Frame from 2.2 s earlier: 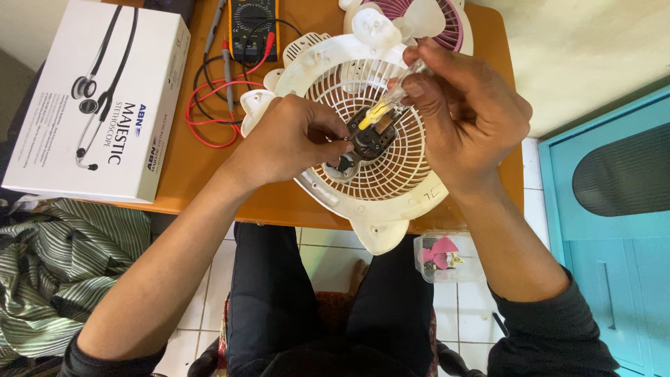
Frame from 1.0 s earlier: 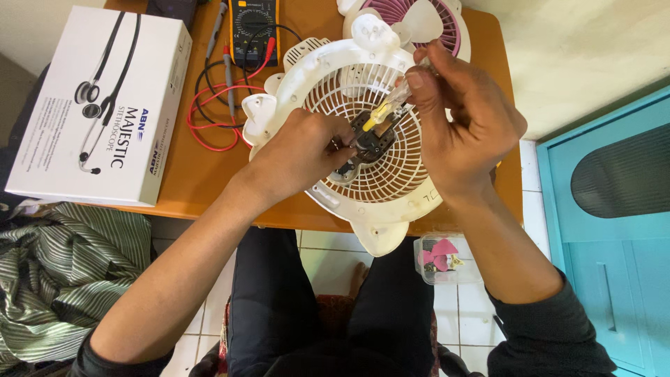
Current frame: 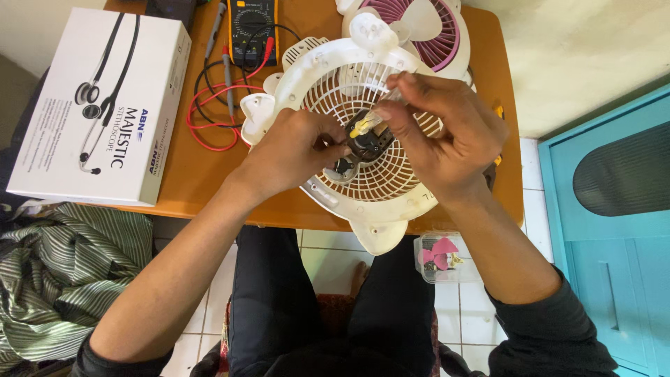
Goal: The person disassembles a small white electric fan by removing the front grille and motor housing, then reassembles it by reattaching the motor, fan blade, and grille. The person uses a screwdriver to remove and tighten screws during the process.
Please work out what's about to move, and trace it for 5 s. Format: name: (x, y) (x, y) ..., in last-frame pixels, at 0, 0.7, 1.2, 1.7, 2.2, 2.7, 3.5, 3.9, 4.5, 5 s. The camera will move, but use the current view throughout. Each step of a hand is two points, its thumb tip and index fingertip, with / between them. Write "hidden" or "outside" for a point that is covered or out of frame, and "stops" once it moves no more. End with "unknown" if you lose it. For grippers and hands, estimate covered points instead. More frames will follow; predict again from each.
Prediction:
clear-handled screwdriver with yellow core: (377, 115) (345, 137) (338, 145) (332, 147) (328, 150) (313, 146) (316, 146) (321, 143) (322, 133) (319, 135)
white round fan grille housing with motor: (366, 134) (362, 142) (354, 141) (352, 141) (354, 137) (352, 132) (355, 133) (359, 131) (359, 123) (362, 122)
left hand: (345, 152)/(343, 144) (320, 176)/(317, 172) (309, 170)/(304, 163) (303, 168)/(305, 158) (309, 166)/(321, 154) (305, 169)/(322, 145) (302, 160)/(303, 154) (305, 163)/(296, 162) (296, 172)/(309, 164) (292, 168)/(309, 162)
right hand: (385, 102)/(407, 80) (356, 135)/(357, 108) (347, 145)/(350, 127) (339, 152)/(343, 137) (334, 155)/(337, 140) (310, 140)/(318, 133) (321, 149)/(333, 144) (322, 141)/(339, 139) (327, 134)/(341, 131) (319, 133)/(335, 129)

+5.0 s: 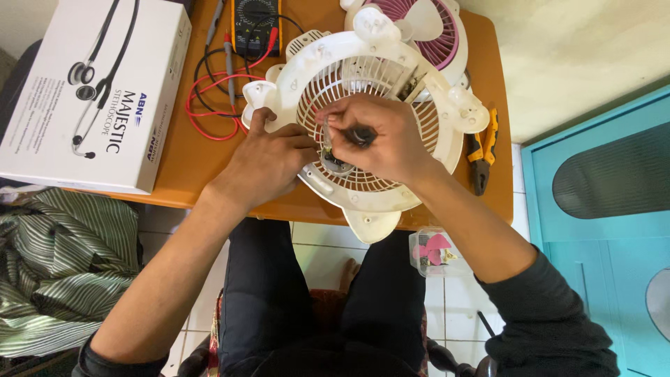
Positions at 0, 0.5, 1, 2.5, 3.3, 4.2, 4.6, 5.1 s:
clear-handled screwdriver with yellow core: (328, 136) (339, 134) (340, 139) (332, 138) (341, 144) (341, 139) (442, 66) (418, 34)
white round fan grille housing with motor: (364, 124) (368, 124) (369, 125) (372, 126) (372, 128) (378, 127) (376, 114) (376, 114)
left hand: (294, 167)/(311, 161) (295, 169)/(314, 160) (301, 167)/(316, 159) (302, 167)/(324, 162) (301, 169)/(322, 160) (302, 172)/(322, 161) (302, 192)/(319, 157) (293, 19)/outside
right hand: (327, 134)/(344, 131) (334, 122)/(364, 121) (331, 141)/(351, 133) (333, 136)/(350, 132) (327, 134)/(352, 131) (330, 141)/(350, 136) (493, 41)/(508, 21) (423, 33)/(434, 26)

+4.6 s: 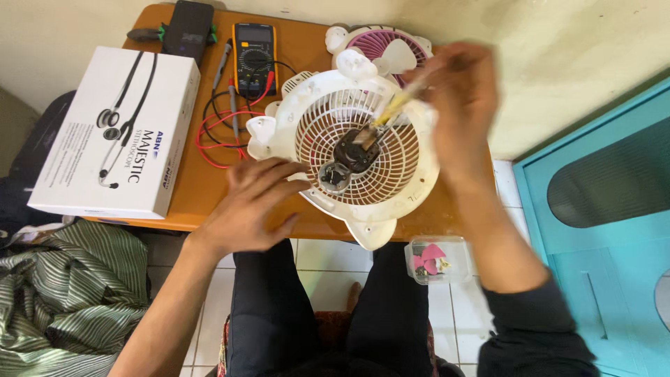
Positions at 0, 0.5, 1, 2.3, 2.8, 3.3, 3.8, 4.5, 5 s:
clear-handled screwdriver with yellow core: (399, 102) (380, 75) hidden hidden hidden hidden hidden hidden hidden
small white slotted motor cover: (297, 82) (297, 82) (291, 67) (378, 124) (373, 133) (375, 129) (377, 134) (368, 124) (376, 130)
left hand: (290, 219)/(302, 185) (272, 71)/(270, 55) (293, 100)/(298, 66) (370, 159)/(355, 104) (364, 174)/(357, 112) (367, 167)/(354, 111) (364, 178)/(353, 116) (353, 154)/(340, 109) (361, 162)/(348, 118)
right hand: (436, 80)/(445, 64) (384, 74)/(393, 67) (375, 88)/(383, 72) (403, 111)/(407, 103) (400, 115)/(405, 107) (400, 122)/(401, 116) (395, 133)/(396, 126) (388, 137)/(381, 116) (390, 136)/(382, 125)

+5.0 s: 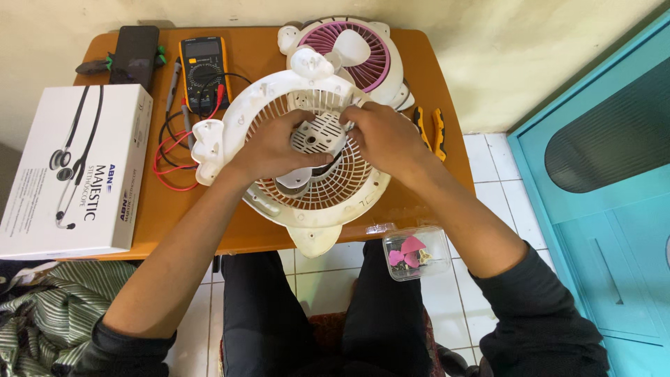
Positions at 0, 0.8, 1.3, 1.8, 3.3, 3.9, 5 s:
clear-handled screwdriver with yellow core: hidden hidden hidden hidden hidden (388, 86) (322, 101)
white round fan grille housing with motor: (308, 150) (306, 148) (310, 150) (306, 147) (303, 149) (290, 143) (294, 157)
small white slotted motor cover: (319, 135) (319, 139) (320, 146) (318, 146) (321, 138) (314, 146) (312, 162)
left hand: (326, 164)/(311, 119) (319, 166)/(315, 122) (322, 176)/(317, 128) (318, 174)/(315, 129) (324, 171)/(300, 131) (297, 177)/(314, 127) (294, 190)/(320, 148)
right hand: (354, 133)/(344, 123) (344, 152)/(332, 133) (353, 152)/(332, 139) (345, 155)/(333, 142) (351, 111)/(347, 79) (356, 70)/(355, 54) (303, 123)/(314, 105)

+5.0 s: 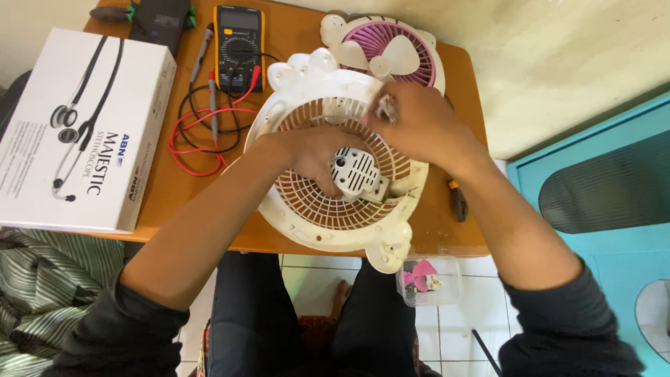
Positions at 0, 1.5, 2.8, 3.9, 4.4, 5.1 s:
clear-handled screwdriver with yellow core: (386, 109) (365, 162) (393, 124) hidden hidden hidden
white round fan grille housing with motor: (337, 162) (343, 151) (352, 157) (355, 162) stops
small white slotted motor cover: (356, 172) (350, 159) (367, 169) (374, 177) (376, 177) (368, 176)
left hand: (332, 199)/(366, 157) (336, 185)/(362, 138) (336, 194)/(371, 146) (343, 195)/(366, 157) (347, 197)/(367, 162) (340, 197)/(367, 147)
right hand: (362, 130)/(374, 110) (349, 197)/(360, 140) (389, 124)/(395, 108) (388, 147)/(378, 142) (394, 146)/(404, 143) (380, 151)/(371, 142)

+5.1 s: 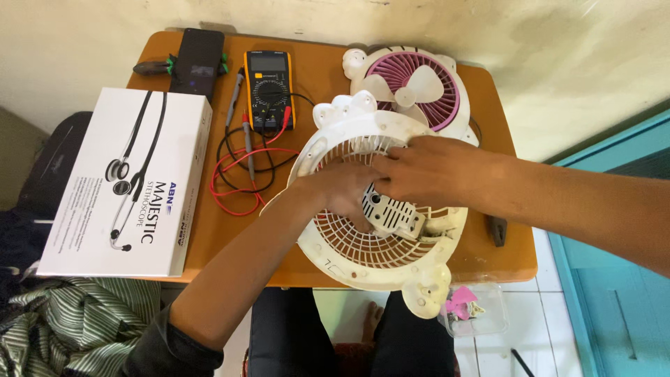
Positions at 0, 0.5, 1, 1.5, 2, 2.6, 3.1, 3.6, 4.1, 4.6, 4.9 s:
left hand: (365, 234)/(387, 183) (366, 236)/(382, 194) (365, 237)/(387, 197) (365, 240)/(384, 194) (368, 240)/(385, 202) (365, 239)/(381, 202) (365, 238)/(384, 205) (362, 239)/(381, 206) (365, 240)/(384, 200) stops
right hand: (401, 190)/(392, 181) (403, 187)/(398, 180) (412, 191)/(404, 183) (420, 191)/(412, 183) (412, 193)/(410, 187) (415, 193)/(419, 189) (415, 189)/(417, 184) (416, 188)/(400, 184) (413, 194)/(413, 181) (399, 212)/(403, 196) (409, 199)/(414, 195)

